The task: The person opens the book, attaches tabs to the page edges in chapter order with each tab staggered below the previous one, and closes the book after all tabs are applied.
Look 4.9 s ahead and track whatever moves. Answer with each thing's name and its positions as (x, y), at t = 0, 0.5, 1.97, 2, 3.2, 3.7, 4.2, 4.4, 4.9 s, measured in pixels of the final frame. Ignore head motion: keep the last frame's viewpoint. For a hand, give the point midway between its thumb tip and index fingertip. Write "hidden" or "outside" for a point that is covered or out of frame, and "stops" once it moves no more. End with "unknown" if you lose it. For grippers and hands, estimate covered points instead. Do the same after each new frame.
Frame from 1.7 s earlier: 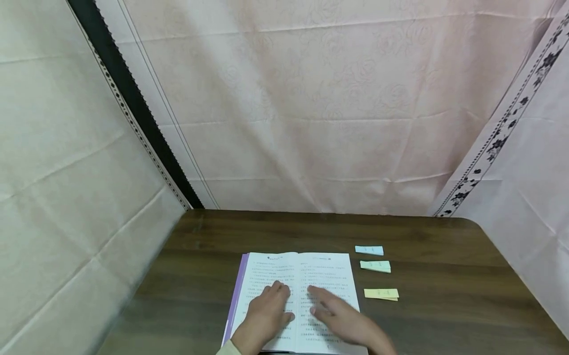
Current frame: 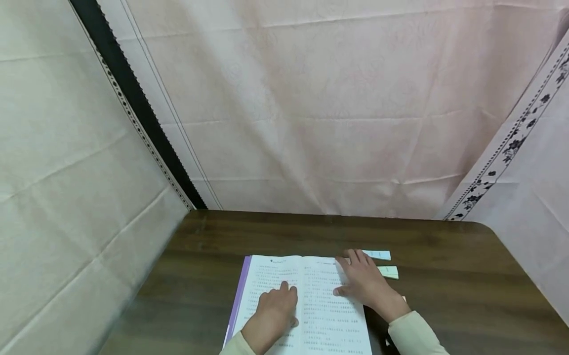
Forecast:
left hand: (292, 314) (292, 311) (303, 282) (300, 282) (247, 286) (284, 298) (292, 303) stops
right hand: (332, 274) (336, 272) (312, 283) (311, 285) (291, 323) (294, 321) (296, 318) (308, 300) (360, 256)

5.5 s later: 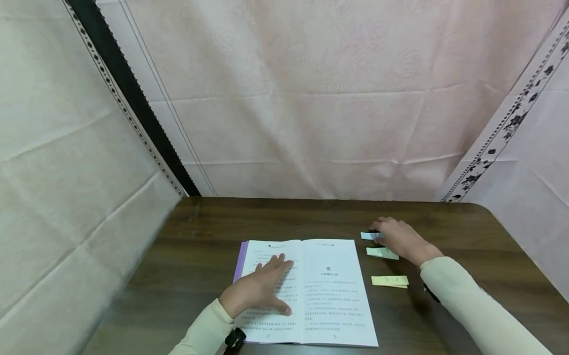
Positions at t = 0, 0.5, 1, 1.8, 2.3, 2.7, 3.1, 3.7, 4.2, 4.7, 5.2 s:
stack of blue sticky tabs: (373, 236) (373, 235) (344, 263) (322, 296) (325, 293) (324, 294) (323, 292) (320, 294) (320, 293) (327, 292) (326, 292)
single blue sticky tab: hidden hidden hidden hidden hidden hidden hidden hidden (324, 289) (351, 265) (356, 261)
left hand: (290, 287) (290, 287) (290, 287) (297, 294) (310, 312) (311, 318) (309, 310) (313, 297) stops
right hand: (370, 237) (372, 238) (344, 266) (324, 300) (324, 300) (326, 297) (319, 298) (315, 299) (317, 296) (345, 270) (354, 265)

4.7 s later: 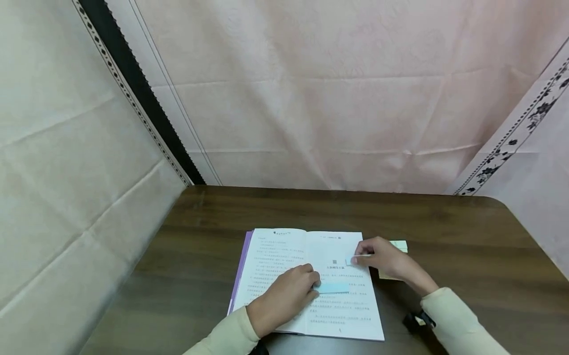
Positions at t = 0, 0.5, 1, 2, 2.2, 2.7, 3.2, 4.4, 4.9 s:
stack of blue sticky tabs: (333, 288) (332, 288) (332, 288) (331, 290) (331, 289) (329, 287) (325, 286) (371, 230) (377, 226)
single blue sticky tab: (357, 259) (363, 255) (362, 255) (369, 254) stops
stack of green sticky tabs: (397, 246) hidden hidden (376, 241) (380, 242) (393, 247) stops
right hand: (351, 264) (360, 259) (361, 260) (372, 254) (367, 256) (331, 290) (328, 291) (367, 232) (373, 226)

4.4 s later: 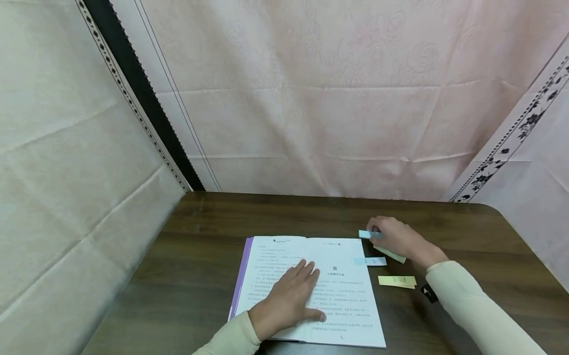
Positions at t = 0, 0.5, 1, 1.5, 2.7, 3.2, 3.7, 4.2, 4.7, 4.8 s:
stack of blue sticky tabs: (371, 235) (377, 231) (380, 231) stops
right hand: (366, 237) (372, 231) (351, 239) (343, 251) (332, 262) (297, 301) (303, 303) (299, 298) (311, 289) (320, 279)

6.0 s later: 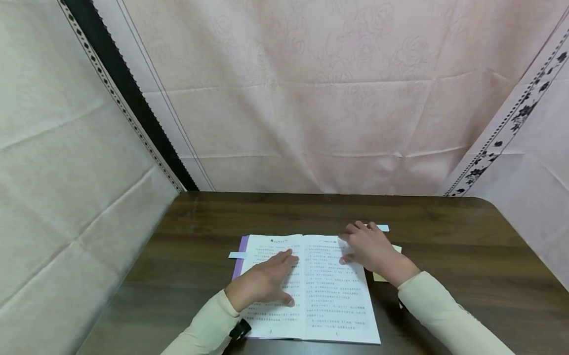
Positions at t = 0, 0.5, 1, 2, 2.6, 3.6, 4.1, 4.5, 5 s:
left hand: (294, 281) (301, 284) (315, 288) (256, 264) (246, 277) (299, 280) stops
right hand: (338, 250) (344, 236) (351, 249) (291, 301) (296, 307) (294, 307) (322, 277) (335, 251) (335, 252)

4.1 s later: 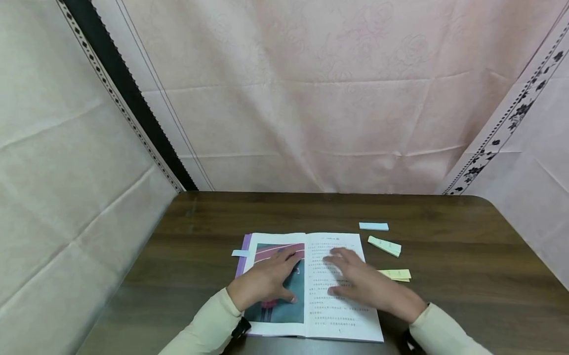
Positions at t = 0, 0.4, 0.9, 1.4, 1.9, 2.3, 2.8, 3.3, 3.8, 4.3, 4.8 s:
left hand: (300, 278) (299, 278) (300, 278) (300, 278) (308, 290) (305, 257) (261, 264) (245, 278) (279, 275) (299, 283) (300, 282)
right hand: (323, 275) (335, 250) (335, 251) (341, 228) (357, 238) (321, 256) (294, 289) (296, 293) (306, 290) (306, 289) (313, 288)

